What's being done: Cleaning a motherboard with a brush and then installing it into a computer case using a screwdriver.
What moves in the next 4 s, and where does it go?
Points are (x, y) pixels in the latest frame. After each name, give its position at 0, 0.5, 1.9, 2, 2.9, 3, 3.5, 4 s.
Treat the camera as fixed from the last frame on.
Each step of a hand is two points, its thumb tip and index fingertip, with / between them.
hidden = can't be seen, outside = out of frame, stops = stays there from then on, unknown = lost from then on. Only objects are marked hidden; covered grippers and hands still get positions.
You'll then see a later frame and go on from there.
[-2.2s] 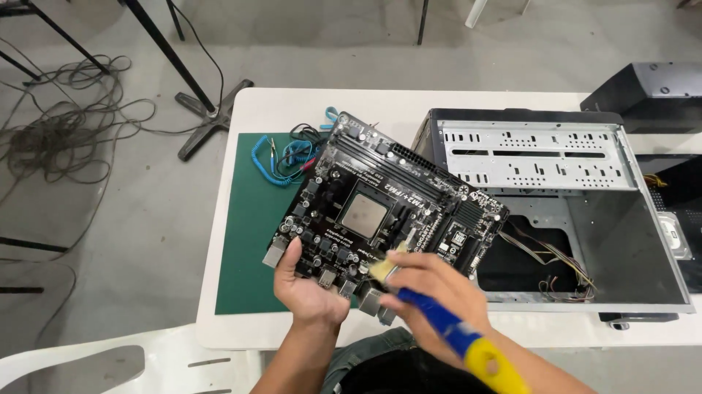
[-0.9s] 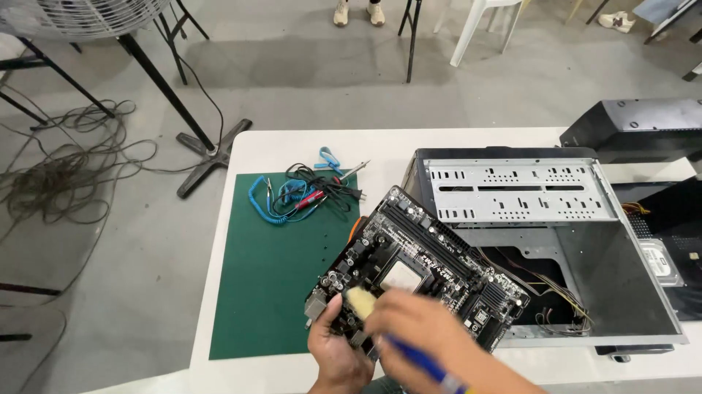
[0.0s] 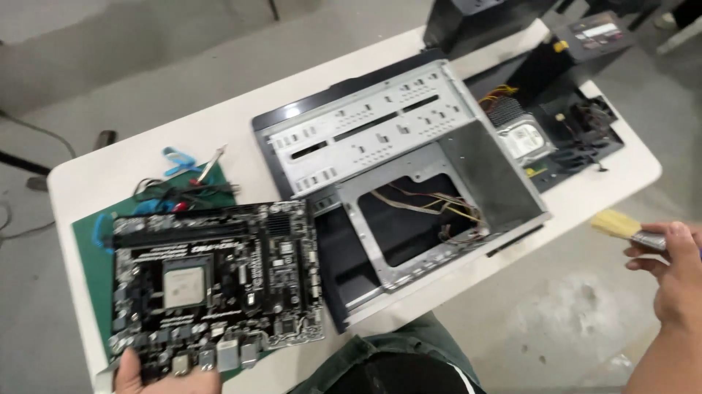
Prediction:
black motherboard: (214, 287) (251, 263) (399, 246) (396, 243) (374, 240) (371, 241) (361, 240) (391, 236)
blue and yellow paintbrush: (653, 238) (551, 235) hidden hidden (543, 215) stops
bundle of thin multicolored case wires: (433, 206) (433, 206) (433, 206) (433, 206) (433, 206) (433, 206) (440, 219) (456, 216)
left hand: (130, 345)/(146, 319) (198, 318)/(215, 311) (388, 306)/(352, 269) (356, 341)/(329, 300) (353, 284)/(316, 264) (349, 283)/(312, 263) (345, 291)/(302, 265) (367, 278)/(333, 250)
right hand: (674, 223)/(647, 228) (524, 235)/(524, 249) (452, 263)/(435, 239) (446, 258)/(432, 238) (447, 263)/(468, 253) (447, 277)/(438, 282) (468, 262)/(477, 262) (468, 223)/(463, 221)

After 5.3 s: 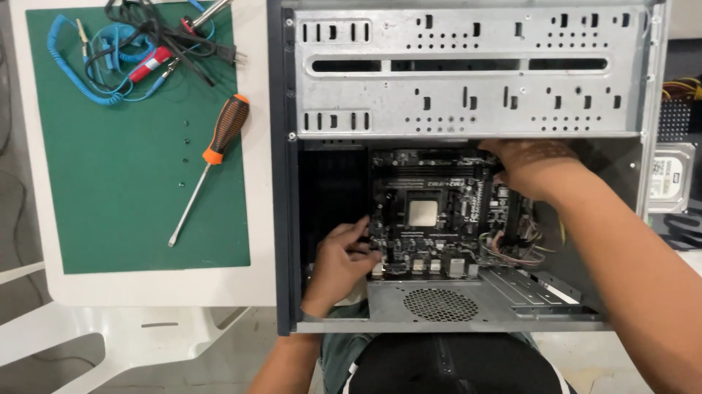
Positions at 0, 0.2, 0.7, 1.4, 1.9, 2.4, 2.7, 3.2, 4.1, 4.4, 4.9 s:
black motherboard: (441, 213) (439, 211) (433, 204) (430, 203) (432, 202) (431, 203) (433, 201) (435, 202) (437, 199) (440, 203) (443, 205)
bundle of thin multicolored case wires: (518, 243) (518, 243) (518, 243) (518, 243) (518, 243) (518, 243) (518, 243) (518, 243) (518, 243) (518, 243) (540, 218)
left hand: (380, 254)/(368, 218) (377, 250)/(364, 211) (382, 247)/(362, 210) (375, 240)/(359, 206) (379, 245)/(374, 222) (378, 248)/(372, 230) (384, 250)/(372, 233) (378, 264)/(361, 228) (387, 266)/(367, 196) (393, 272)/(360, 198) (390, 260)/(363, 223)
right hand: (499, 179)/(482, 143) (498, 178)/(483, 141) (468, 197)/(458, 193) (384, 261)/(383, 258) (374, 243)/(372, 241) (389, 257)/(392, 246) (393, 257)/(398, 249) (401, 263)/(399, 254) (404, 260)/(395, 236) (471, 231)/(476, 218) (540, 271)/(524, 268)

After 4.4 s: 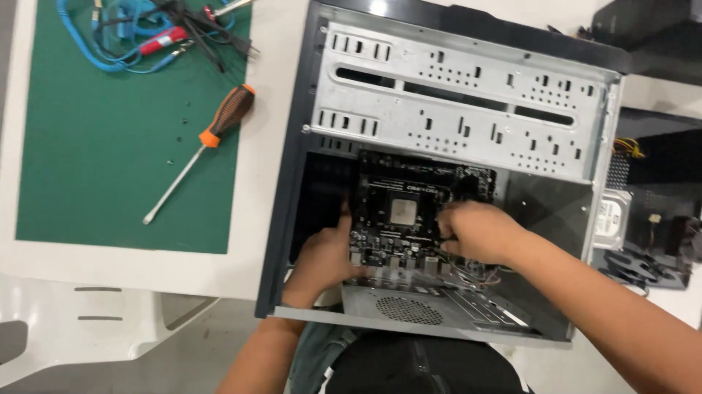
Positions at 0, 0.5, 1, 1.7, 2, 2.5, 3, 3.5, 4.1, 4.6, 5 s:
black motherboard: (423, 217) (424, 221) (424, 225) (425, 226) (427, 229) (426, 230) (425, 231) (425, 231) (428, 237) stops
bundle of thin multicolored case wires: (474, 268) (510, 240) (513, 232) (517, 234) (518, 235) (518, 235) (518, 235) (513, 217) (537, 250) (555, 255) (509, 237)
left hand: (371, 277)/(349, 204) (370, 264)/(348, 227) (370, 274)/(349, 237) (369, 250)/(347, 219) (372, 254)/(352, 218) (367, 247)/(356, 230) (367, 251)/(355, 234) (367, 248)/(353, 223) (320, 276)/(325, 287) (527, 268)/(517, 235) (491, 253)/(483, 246)
right hand: (446, 247)/(451, 237) (499, 293)/(485, 290) (496, 190)/(482, 174) (482, 197)/(458, 175) (480, 196)/(463, 174) (489, 197)/(459, 175) (484, 199)/(453, 179) (515, 234)/(529, 244) (551, 299)/(550, 289) (566, 263)/(563, 255) (529, 240)/(508, 217)

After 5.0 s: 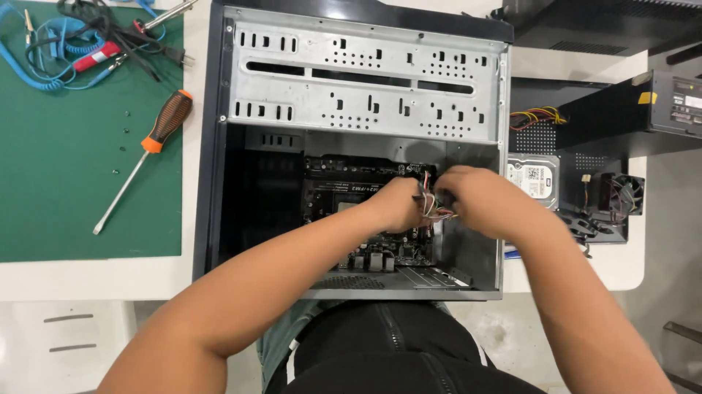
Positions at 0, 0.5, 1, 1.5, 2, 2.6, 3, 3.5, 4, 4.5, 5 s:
bundle of thin multicolored case wires: (434, 202) (418, 219) (409, 206) (445, 178) (438, 184) (432, 183) (427, 211) (419, 222) (416, 220) (410, 202) (449, 190)
left hand: (430, 223)/(423, 219) (421, 252)/(383, 257) (387, 193)/(375, 212) (438, 144)/(444, 153) (435, 146)/(446, 147) (435, 173)/(441, 167) (420, 219)/(419, 214) (402, 226)/(407, 223) (387, 231)/(396, 227) (382, 203)/(385, 195) (438, 192)/(475, 156)
right hand: (456, 204)/(437, 187) (439, 218)/(434, 220) (448, 215)/(447, 214) (453, 223)/(449, 222) (465, 198)/(464, 203) (417, 218)/(414, 214) (441, 176)/(440, 181) (437, 212)/(438, 213) (431, 208)/(440, 201) (444, 229)/(452, 228) (439, 242)/(442, 241)

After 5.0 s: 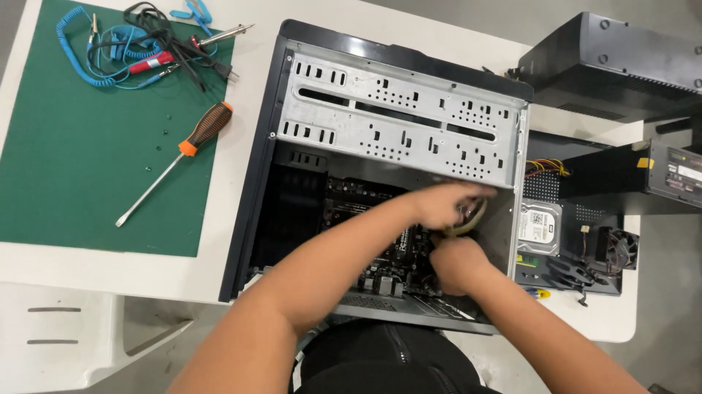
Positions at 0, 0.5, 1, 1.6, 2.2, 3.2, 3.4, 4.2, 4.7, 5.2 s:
bundle of thin multicolored case wires: (463, 219) (436, 190) (436, 191) (435, 196) (434, 197) (433, 192) (427, 190) (449, 230) stops
left hand: (452, 220)/(488, 191) (329, 195)/(331, 192) (322, 189)/(317, 183) (328, 183)/(321, 183) (329, 183)/(321, 185) (330, 182)/(322, 186) (338, 180)/(325, 183) (346, 175)/(326, 172) (366, 214)/(358, 185) (330, 311)/(337, 288)
right hand: (444, 269)/(447, 268) (404, 219)/(409, 187) (411, 213)/(407, 189) (408, 209)/(410, 184) (410, 211)/(409, 186) (404, 187)/(419, 198) (403, 185)/(416, 211) (419, 235)/(419, 211) (524, 306)/(520, 294) (478, 298)/(476, 286)

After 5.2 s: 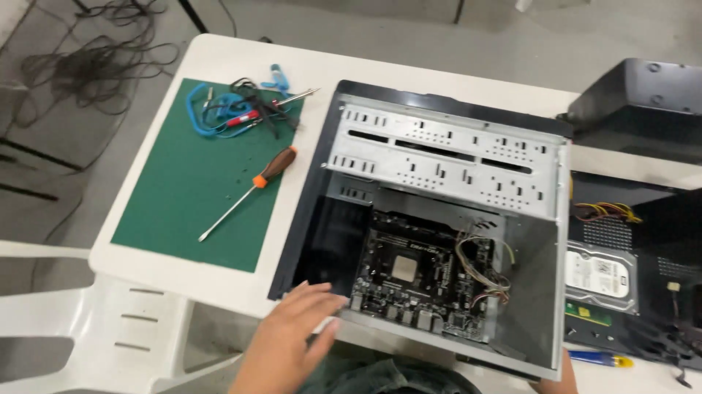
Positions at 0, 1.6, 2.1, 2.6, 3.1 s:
long screwdriver with clear handle: hidden hidden hidden (538, 320) (461, 340)
small black screw: (227, 197) hidden hidden (200, 234) (203, 303)
left hand: (337, 323)/(344, 302) (200, 238)/(205, 230) (208, 212)/(203, 213) (230, 233)/(218, 229) (233, 310)/(219, 297)

